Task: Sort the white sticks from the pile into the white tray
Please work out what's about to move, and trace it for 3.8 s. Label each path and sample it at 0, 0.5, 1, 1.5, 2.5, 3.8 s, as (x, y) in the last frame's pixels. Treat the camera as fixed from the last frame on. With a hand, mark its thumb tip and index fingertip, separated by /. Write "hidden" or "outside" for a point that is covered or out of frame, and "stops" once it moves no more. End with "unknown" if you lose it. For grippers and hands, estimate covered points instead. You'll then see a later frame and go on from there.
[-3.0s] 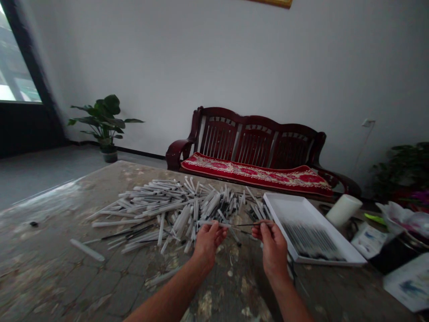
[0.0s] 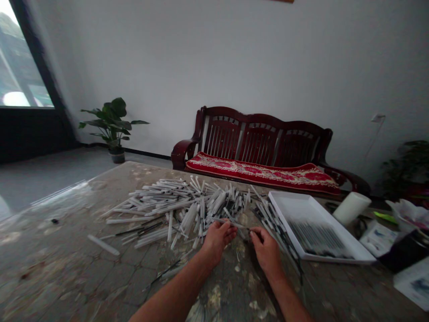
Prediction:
left hand: (231, 220)/(228, 222) (233, 225)/(230, 227) (180, 217)/(179, 224) (193, 211)/(192, 215) (211, 216)/(209, 222) (223, 223)/(219, 226)
right hand: (251, 232)/(249, 230) (251, 234)/(248, 233) (218, 240)/(215, 237) (217, 237)/(212, 236) (234, 232)/(231, 234) (235, 231)/(234, 230)

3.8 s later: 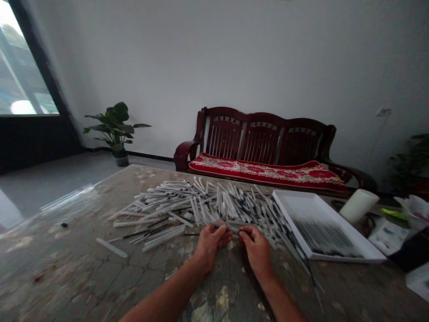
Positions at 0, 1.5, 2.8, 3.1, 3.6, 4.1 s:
right hand: (241, 231)/(240, 231) (246, 229)/(243, 247) (266, 230)/(265, 236) (271, 245)/(272, 244) (259, 238)/(254, 233) (257, 231)/(252, 225)

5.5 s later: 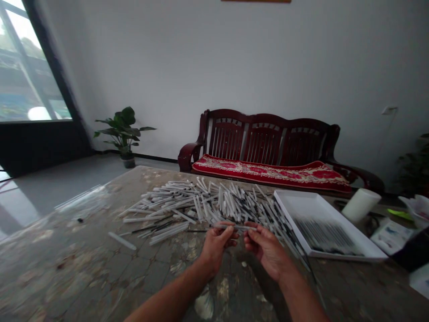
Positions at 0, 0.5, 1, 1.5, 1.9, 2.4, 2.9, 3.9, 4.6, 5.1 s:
translucent white stick: (236, 227) (264, 242) (337, 219) (313, 230) hidden hidden hidden hidden hidden hidden
white stick with dark core: hidden hidden hidden hidden hidden hidden (234, 225) (244, 224) (236, 220) (238, 223)
left hand: (234, 227)/(233, 228) (219, 231)/(222, 220) (215, 223)/(222, 220) (220, 224)/(225, 224) (222, 221)/(229, 219) (217, 211)/(216, 214) (217, 210)/(217, 210) (228, 223)/(234, 218) (242, 235)/(244, 232) (238, 223)/(237, 227)
right hand: (247, 231)/(246, 225) (273, 231)/(274, 234) (328, 208)/(328, 208) (310, 217)/(311, 216) (276, 225)/(270, 223) (250, 225)/(248, 225) (257, 226)/(253, 225) (262, 229)/(256, 229) (243, 227)/(240, 225) (250, 226)/(245, 221)

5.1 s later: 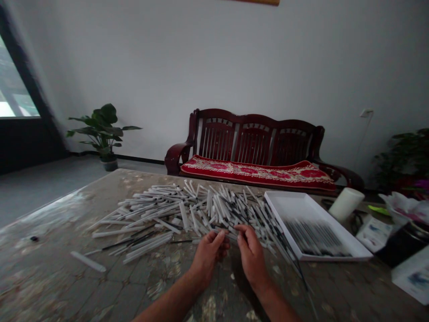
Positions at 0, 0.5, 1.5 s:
left hand: (227, 231)/(227, 235) (212, 227)/(212, 230) (216, 227)/(214, 230)
right hand: (241, 234)/(236, 228) (246, 227)/(241, 223) (243, 228)/(241, 228)

